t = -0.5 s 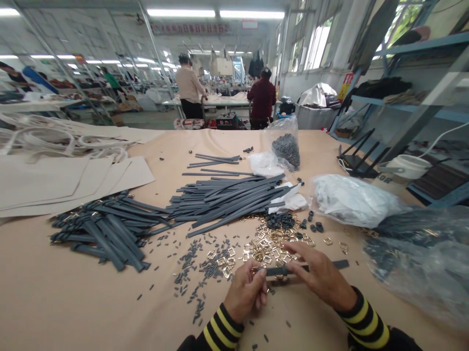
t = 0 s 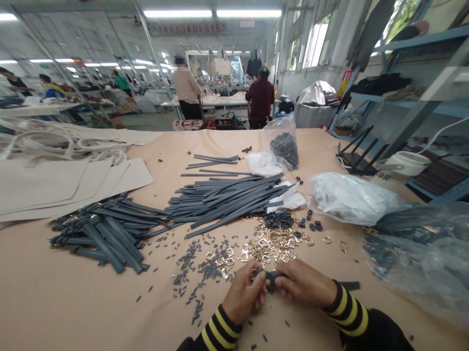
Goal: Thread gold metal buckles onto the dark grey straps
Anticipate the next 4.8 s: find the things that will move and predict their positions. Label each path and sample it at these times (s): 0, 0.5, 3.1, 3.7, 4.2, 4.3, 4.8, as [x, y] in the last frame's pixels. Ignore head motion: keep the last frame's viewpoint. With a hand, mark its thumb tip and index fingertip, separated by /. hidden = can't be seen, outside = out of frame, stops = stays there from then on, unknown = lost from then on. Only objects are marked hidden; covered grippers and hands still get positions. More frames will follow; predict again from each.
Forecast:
dark grey strap: hidden hidden hidden [253, 207] [229, 248] [240, 250] [294, 271]
left hand: [268, 271]/[266, 277] [270, 280]/[270, 288] [150, 217]/[150, 217] [243, 247]/[247, 250] [217, 235]/[223, 236] [214, 237]/[221, 239] [243, 253]/[255, 257]
right hand: [279, 281]/[283, 294] [279, 283]/[293, 299] [305, 238]/[305, 244] [253, 208]/[252, 208] [263, 248]/[258, 252] [280, 256]/[274, 256] [272, 268]/[268, 266]

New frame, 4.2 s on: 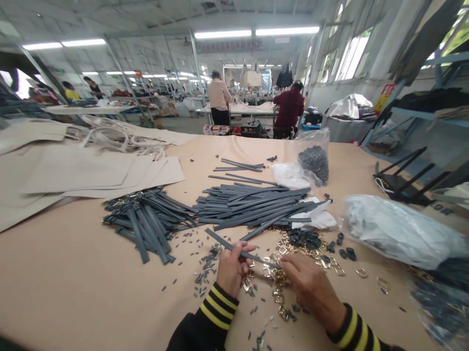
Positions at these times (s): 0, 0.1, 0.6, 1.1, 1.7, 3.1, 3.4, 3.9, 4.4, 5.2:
dark grey strap: [253, 257] [264, 261] [324, 299] [326, 297] [338, 310] [334, 304] [339, 304] [337, 296] [338, 297] [337, 307]
left hand: [243, 241]/[247, 243] [240, 242]/[245, 246] [268, 266]/[279, 273] [268, 264]/[275, 271] [280, 274]/[282, 277] [285, 279]/[281, 279] [295, 291]/[286, 274] [283, 279]/[281, 293] [285, 278]/[282, 298] [281, 291]/[280, 281]
right hand: [289, 266]/[283, 268] [307, 279]/[299, 276] [297, 290]/[292, 286] [299, 290]/[294, 285] [292, 287]/[288, 287] [291, 288]/[285, 285] [297, 285]/[291, 286] [302, 288]/[298, 288] [297, 284]/[295, 287] [295, 293]/[288, 293]

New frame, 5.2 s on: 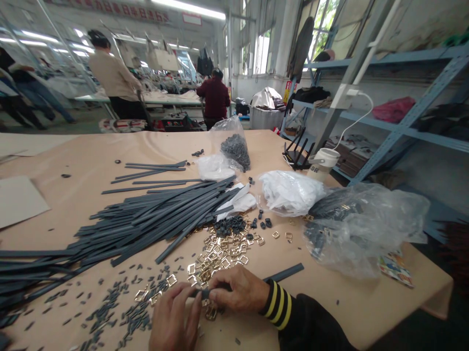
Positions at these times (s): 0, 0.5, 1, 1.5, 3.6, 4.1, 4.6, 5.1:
dark grey strap: [253, 285] [255, 285] [255, 289] [268, 288] [226, 283] [266, 293] [254, 299] [253, 276]
left hand: [199, 304]/[198, 293] [211, 298]/[209, 290] [209, 298]/[202, 294] [169, 272]/[172, 264] [215, 289]/[216, 279] [216, 285]/[216, 292] [194, 284]/[200, 292] [201, 266]/[205, 271]
right hand: [213, 297]/[207, 301] [214, 297]/[206, 305] [213, 297]/[200, 302] [224, 273]/[222, 281] [222, 287]/[225, 295] [215, 286]/[212, 285] [221, 292]/[222, 301] [231, 264]/[231, 273]

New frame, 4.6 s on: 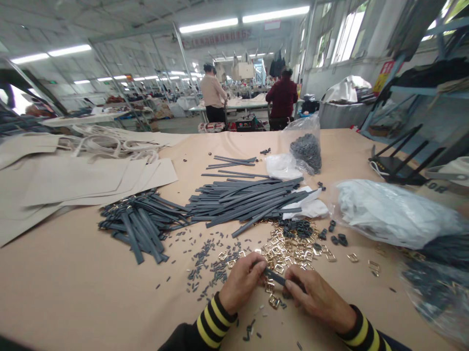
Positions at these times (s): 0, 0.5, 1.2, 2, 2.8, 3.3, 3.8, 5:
dark grey strap: [326, 308] [324, 285] [326, 291] [339, 313] [327, 309] [339, 317] [322, 315] [339, 319]
gold metal buckle: hidden [266, 246] [272, 263] [280, 271] [268, 265] [275, 282] [286, 288] [279, 287]
left hand: [266, 263]/[269, 272] [268, 250]/[270, 256] [277, 257]/[275, 272] [280, 269]/[281, 281] [269, 261]/[269, 274] [277, 272]/[273, 285] [285, 276]/[290, 292] [282, 283]/[280, 287]
right hand: [288, 282]/[288, 291] [299, 262]/[297, 270] [289, 265]/[287, 268] [286, 274]/[280, 278] [288, 281]/[284, 282] [294, 291]/[289, 294] [289, 287]/[286, 283] [280, 286]/[287, 284]

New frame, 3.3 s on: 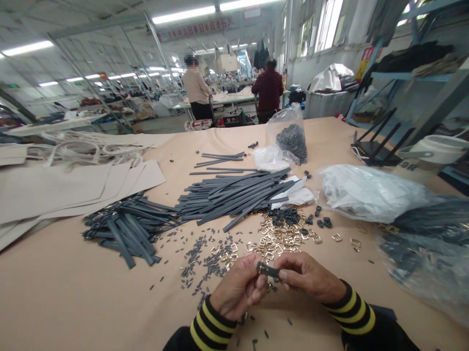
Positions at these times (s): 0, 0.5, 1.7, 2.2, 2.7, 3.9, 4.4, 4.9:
dark grey strap: [319, 292] [305, 292] [322, 294] [321, 286] [322, 286] [303, 260] [296, 255] [298, 249]
gold metal buckle: [262, 268] [273, 272] [268, 273] [271, 280] [265, 281] [259, 264] stops
small dark grey keeper loop: hidden hidden hidden hidden hidden hidden [302, 227] [275, 256]
left hand: [262, 259]/[261, 271] [272, 261]/[277, 276] [270, 269]/[269, 273] [271, 275]/[271, 273] [265, 276]/[265, 284] [266, 260]/[263, 271] [263, 259]/[262, 269] [262, 258]/[261, 267]
right hand: [279, 274]/[276, 278] [275, 271]/[273, 268] [269, 272]/[275, 270] [267, 284]/[272, 267] [270, 286]/[274, 287] [301, 230]/[300, 232] [302, 230]/[303, 232] [276, 262]/[275, 258]

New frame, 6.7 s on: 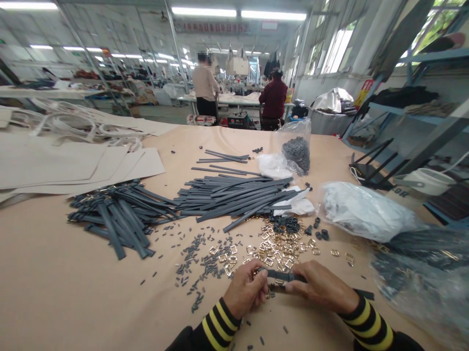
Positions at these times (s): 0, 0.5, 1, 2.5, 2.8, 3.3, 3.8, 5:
dark grey strap: [317, 285] [317, 298] [302, 303] [151, 188] stops
dark grey strap: [255, 209] [255, 209] [255, 209] [267, 205] [287, 264] [311, 288] [306, 294] [322, 266]
small dark grey keeper loop: [289, 277] [274, 280] [268, 281] hidden hidden hidden hidden hidden
left hand: [267, 270]/[268, 275] [269, 274]/[270, 279] [267, 272]/[265, 278] [238, 228]/[240, 230] [266, 270]/[267, 280] [253, 254]/[254, 263] [258, 256]/[253, 257] [277, 231]/[277, 232]
right hand: [289, 286]/[298, 292] [273, 286]/[283, 300] [271, 280]/[278, 302] [276, 258]/[276, 268] [275, 265]/[269, 251] [272, 264]/[270, 274] [266, 278]/[266, 282] [296, 237]/[295, 244]

